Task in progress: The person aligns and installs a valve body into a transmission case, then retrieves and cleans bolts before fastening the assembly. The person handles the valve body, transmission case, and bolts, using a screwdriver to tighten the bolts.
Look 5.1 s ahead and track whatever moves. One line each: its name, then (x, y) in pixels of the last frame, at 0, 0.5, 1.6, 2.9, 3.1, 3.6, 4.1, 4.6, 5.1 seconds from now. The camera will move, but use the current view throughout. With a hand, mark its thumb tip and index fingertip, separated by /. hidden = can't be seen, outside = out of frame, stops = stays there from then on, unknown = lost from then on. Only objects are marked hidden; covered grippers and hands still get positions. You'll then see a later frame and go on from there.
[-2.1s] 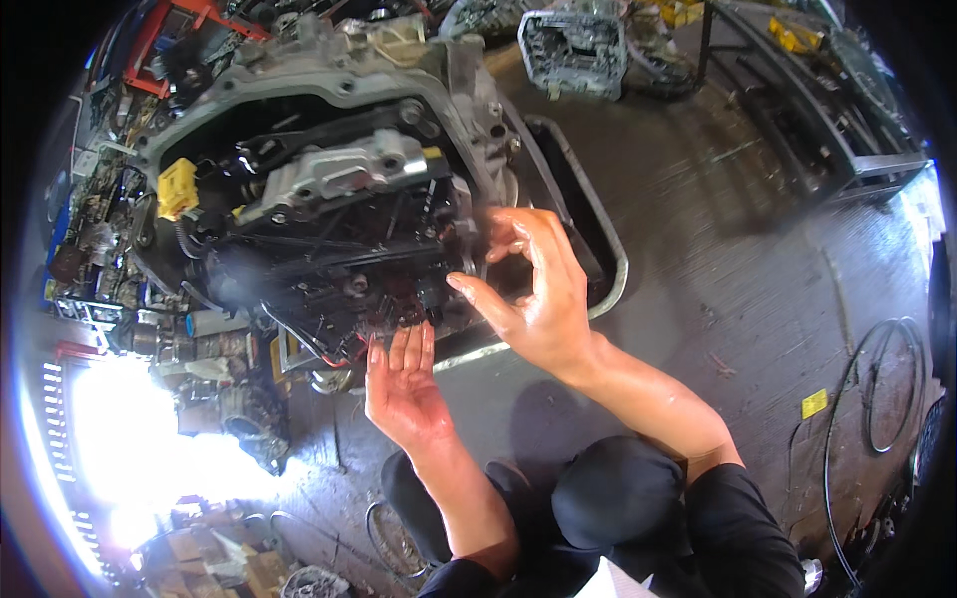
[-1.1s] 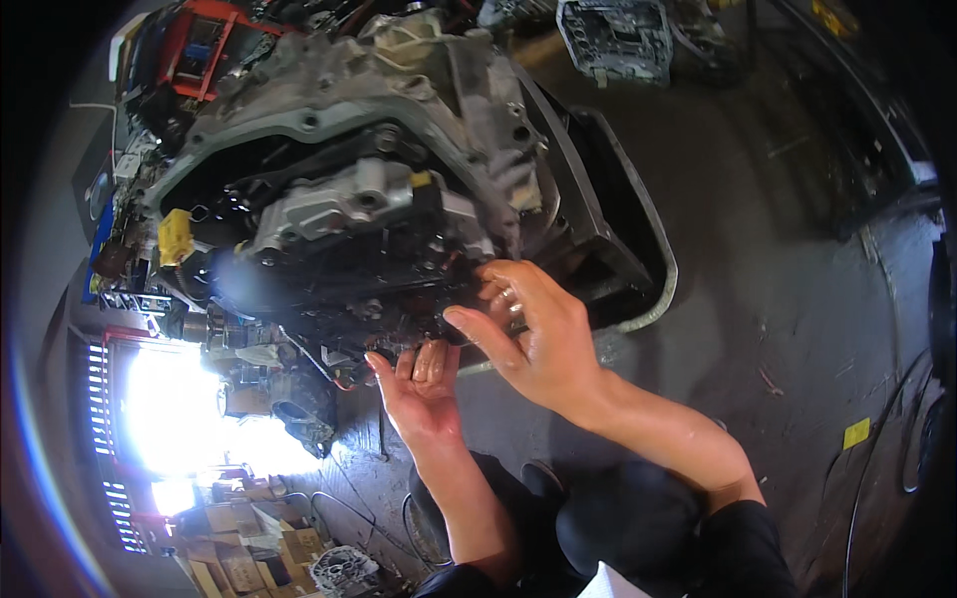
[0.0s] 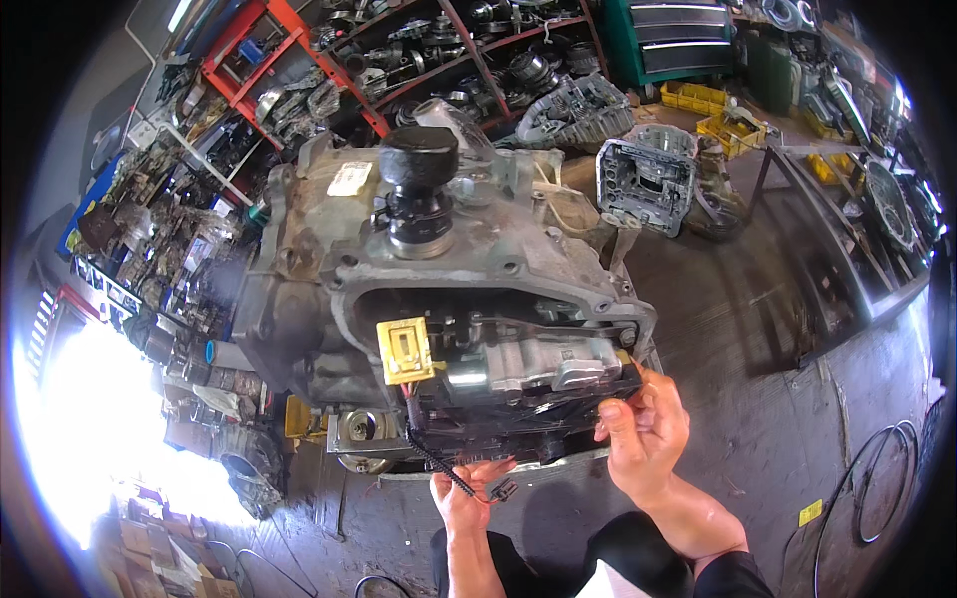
black and silver valve body with wiring and yellow connector: (511, 404) (499, 413) (532, 400) (515, 401) (522, 399) (541, 407) (525, 404) (530, 398) (509, 390)
left hand: (445, 468)/(478, 458) (445, 473)/(456, 444) (476, 460)/(483, 449) (504, 452)/(488, 431) (503, 452)/(488, 431) (516, 456)/(494, 435) (510, 454)/(492, 439) (470, 460)/(474, 443) (447, 456)/(474, 434)
right hand: (594, 406)/(618, 365) (588, 415)/(618, 369) (628, 395)/(655, 358) (534, 378)/(491, 329) (548, 402)/(537, 342) (566, 402)/(576, 356) (552, 398)/(559, 359) (537, 408)/(601, 339) (554, 405)/(592, 342)

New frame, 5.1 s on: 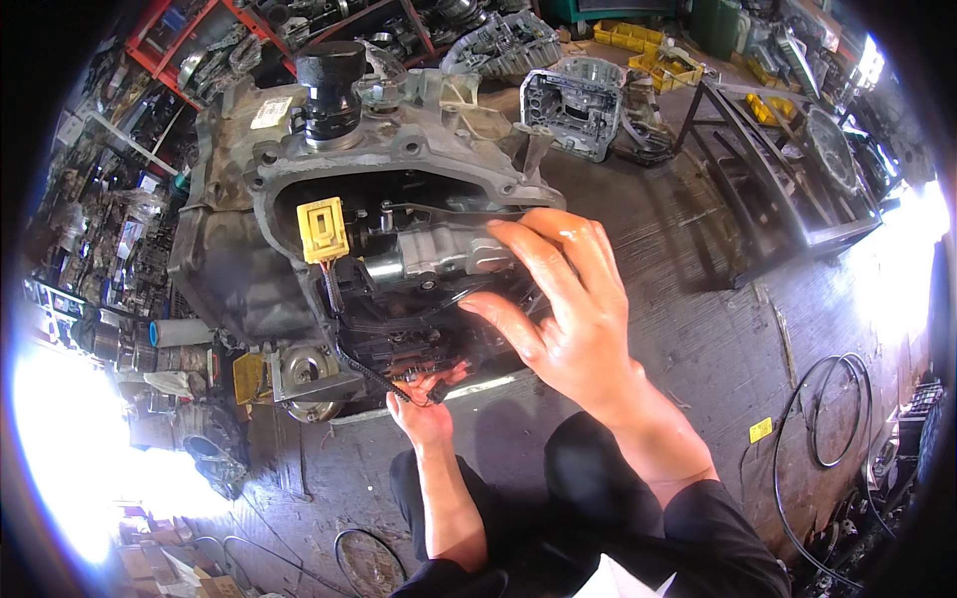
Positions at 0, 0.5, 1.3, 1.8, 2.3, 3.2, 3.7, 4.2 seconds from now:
black and silver valve body with wiring and yellow connector: (437, 302) (443, 303) (438, 311) (449, 307) (447, 312) (435, 324) (437, 322) (445, 325)
left hand: (387, 382)/(412, 358) (389, 387)/(413, 362) (379, 391)/(415, 382) (381, 393)/(416, 381) (383, 392)/(414, 379) (372, 397)/(398, 361) (379, 397)/(392, 356) (390, 396)/(392, 360)
right hand: (478, 302)/(506, 232) (487, 308)/(513, 246) (488, 319)/(524, 244) (499, 318)/(564, 251) (495, 313)/(557, 248) (539, 296)/(557, 276) stops

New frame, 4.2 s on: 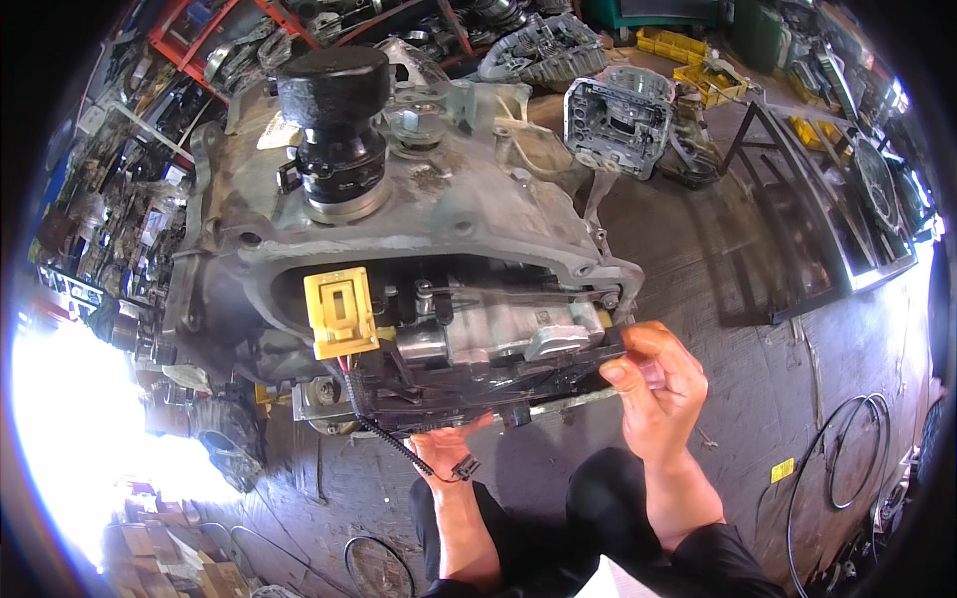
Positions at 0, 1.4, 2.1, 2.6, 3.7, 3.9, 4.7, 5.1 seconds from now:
black and silver valve body with wiring and yellow connector: (481, 374) (513, 376) (516, 354) (530, 343) (532, 338) (528, 338) (512, 342) (503, 344)
left hand: (417, 435)/(420, 394) (483, 430)/(468, 406) (412, 447)/(378, 421) (415, 437)/(390, 414) (407, 421)/(363, 392) (395, 409)/(366, 386) (401, 425)/(371, 403) (394, 409)/(357, 384)
right hand: (597, 364)/(617, 343) (495, 423)/(539, 390) (504, 392)/(565, 360) (522, 378)/(564, 368) (520, 385)/(569, 365) (517, 388)/(573, 367) unknown

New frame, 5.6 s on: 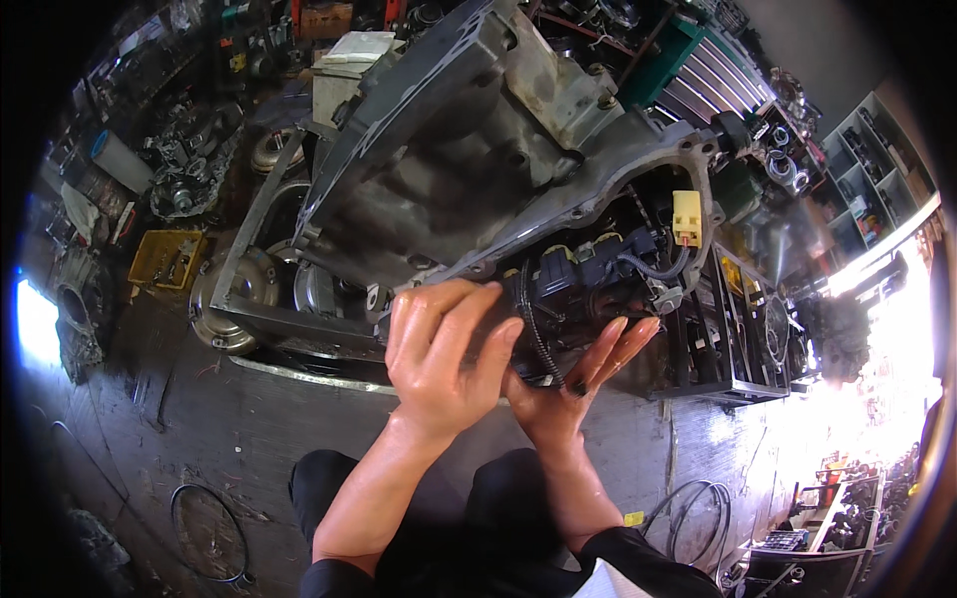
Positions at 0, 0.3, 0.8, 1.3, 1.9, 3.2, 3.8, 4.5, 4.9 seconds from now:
black and silver valve body with wiring and yellow connector: (546, 306) (577, 299) (559, 294) (544, 304) (531, 305) (545, 326) (546, 322) (537, 326) (534, 321)
left hand: (498, 308)/(491, 284) (531, 280)/(572, 253) (558, 219)/(598, 209) (407, 371)/(397, 362) (438, 380)/(423, 363) (436, 390)/(434, 386) (438, 388)/(436, 390) (431, 383)/(429, 384) (428, 380)/(425, 384)
right hand: (496, 353)/(626, 317) (489, 358)/(617, 317) (503, 360)/(603, 321) (588, 344)/(658, 315) (600, 343)/(661, 311) (623, 369)/(675, 337) (636, 369)/(650, 266) (629, 334)/(617, 217) (621, 337)/(609, 218)

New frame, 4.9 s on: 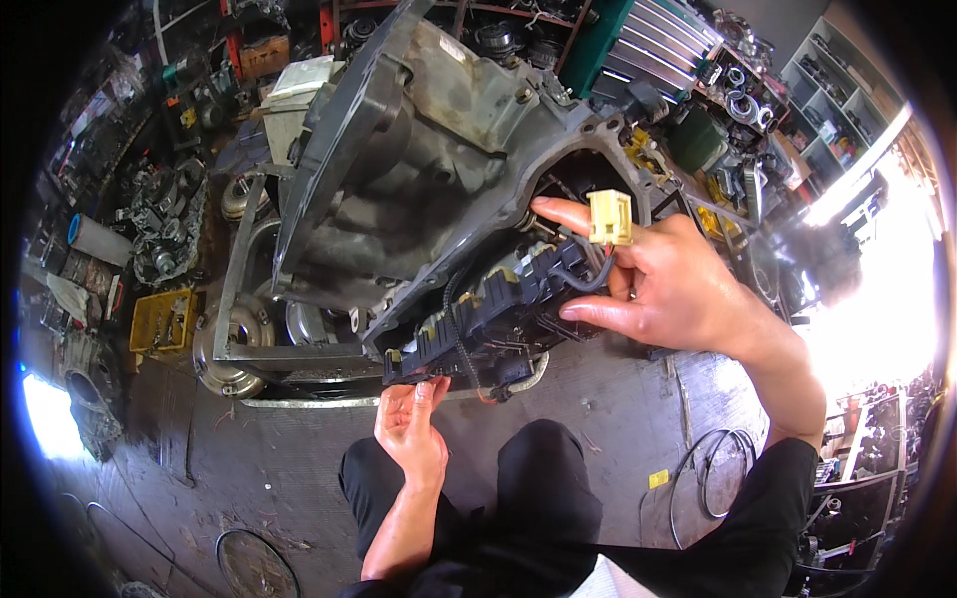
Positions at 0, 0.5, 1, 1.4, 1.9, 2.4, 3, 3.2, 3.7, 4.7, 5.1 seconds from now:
right hand: (576, 316)/(543, 208) (579, 317)/(541, 210) (609, 315)/(620, 219) (584, 333)/(626, 299) (601, 318)/(618, 289) (608, 307)/(623, 284) (632, 285)/(615, 223) (642, 251)/(619, 209) (622, 260)/(546, 210) (625, 266)/(580, 224) (611, 322)/(632, 286)

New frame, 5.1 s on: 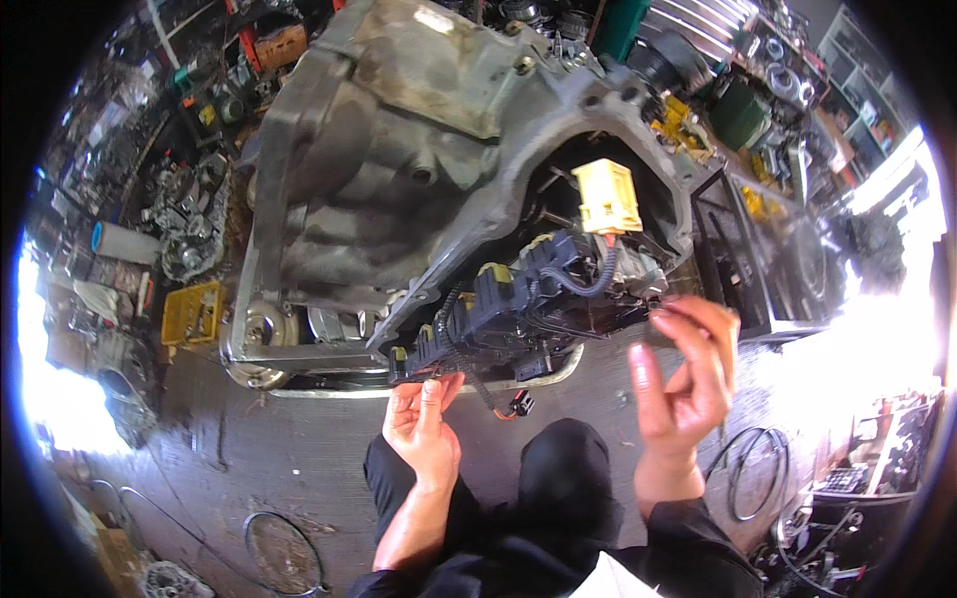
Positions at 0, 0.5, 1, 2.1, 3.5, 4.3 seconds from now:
right hand: (638, 343)/(665, 303) (637, 304)/(616, 239) (659, 275)/(662, 262) (653, 280)/(668, 267) (659, 279)/(626, 249) (602, 326)/(625, 317)

